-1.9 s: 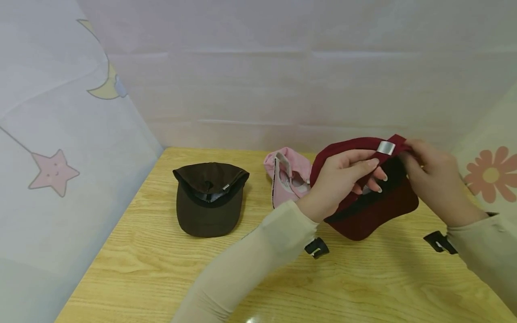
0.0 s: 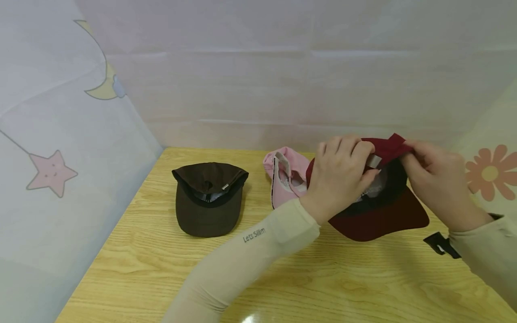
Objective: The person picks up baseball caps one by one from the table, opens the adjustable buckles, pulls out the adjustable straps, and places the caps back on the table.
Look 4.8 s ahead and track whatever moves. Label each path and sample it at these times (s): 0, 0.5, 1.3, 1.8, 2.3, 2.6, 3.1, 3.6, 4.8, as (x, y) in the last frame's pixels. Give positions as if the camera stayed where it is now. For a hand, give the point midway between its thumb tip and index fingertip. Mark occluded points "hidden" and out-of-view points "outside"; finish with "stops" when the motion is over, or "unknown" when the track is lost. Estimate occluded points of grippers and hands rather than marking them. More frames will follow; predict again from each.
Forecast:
dark red baseball cap: (368, 188) (371, 194) (362, 198) (365, 195) (361, 196) (360, 199) (355, 203) (353, 205) (357, 213)
left hand: (381, 158) (383, 166) (378, 176) (365, 178) (375, 175) (377, 175) (380, 179) (379, 179) (377, 183)
right hand: (406, 149) (399, 152) (394, 158) (396, 157) (395, 154) (395, 154) (390, 157) (389, 162) (390, 165)

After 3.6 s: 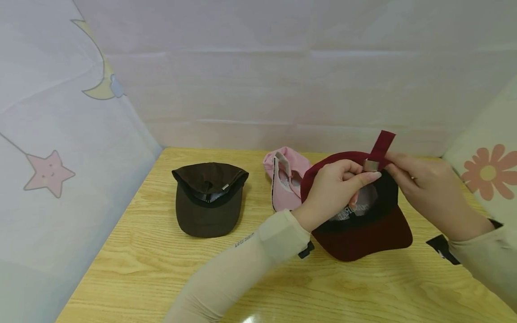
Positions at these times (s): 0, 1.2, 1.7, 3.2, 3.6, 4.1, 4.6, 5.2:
dark red baseball cap: (355, 205) (359, 213) (361, 218) (362, 219) (363, 219) (365, 219) stops
left hand: (381, 179) (379, 183) (382, 182) (382, 184) (380, 183) (381, 188) (378, 191) (365, 193)
right hand: (391, 162) (392, 165) (392, 172) (394, 171) (395, 169) (399, 168) stops

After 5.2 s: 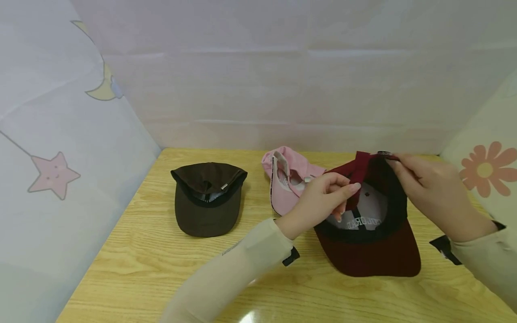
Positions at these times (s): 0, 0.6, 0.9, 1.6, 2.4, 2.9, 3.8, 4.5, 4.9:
dark red baseball cap: (365, 214) (365, 210) (364, 210) (366, 211) (366, 208) (361, 205) (352, 198) (350, 195) (353, 198)
left hand: (363, 191) (330, 187) (327, 198) (326, 211) (335, 225) (331, 220) (323, 214) stops
right hand: (398, 164) (403, 159) (403, 159) (403, 161) (406, 157) (402, 174) (409, 195) (404, 217) (406, 222)

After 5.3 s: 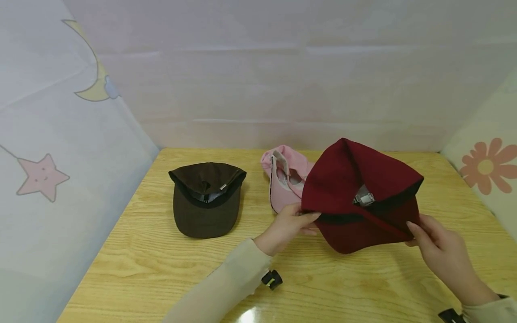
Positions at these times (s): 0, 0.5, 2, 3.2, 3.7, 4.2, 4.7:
dark red baseball cap: (361, 196) (379, 191) (391, 196) (386, 199) stops
left hand: (327, 212) (317, 217) (281, 218) (274, 217) (270, 217) (265, 217) (257, 215)
right hand: (413, 224) (423, 222) (429, 226) (426, 224) (424, 222) (423, 219) (422, 217)

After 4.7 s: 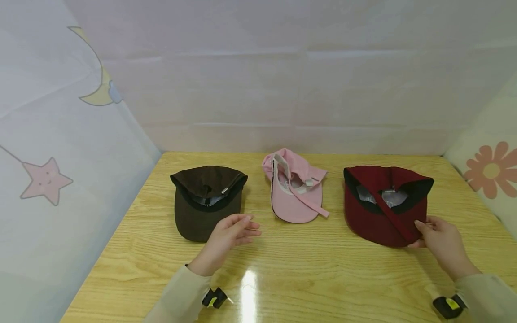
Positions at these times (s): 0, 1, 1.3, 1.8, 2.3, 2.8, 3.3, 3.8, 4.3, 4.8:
left hand: (258, 219) (239, 218) (231, 217) (207, 208) (180, 206) (190, 216) (201, 221) (199, 219) stops
right hand: (426, 221) (427, 212) (433, 211) (434, 209) (419, 210) (413, 213) (407, 216) (402, 218) stops

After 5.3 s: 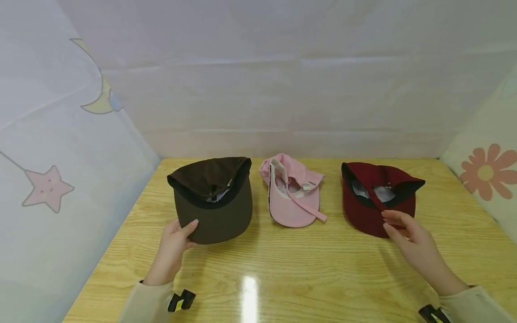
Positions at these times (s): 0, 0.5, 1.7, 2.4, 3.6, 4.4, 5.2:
dark brown baseball cap: (212, 199) (222, 192) (241, 189) (251, 190) (272, 196) (288, 197) (304, 193)
left hand: (202, 219) (213, 213) (230, 210) (240, 211) (258, 217) (271, 221) (284, 196)
right hand: (392, 220) (384, 218) (372, 218) (357, 217) (339, 217) (324, 218) (337, 216)

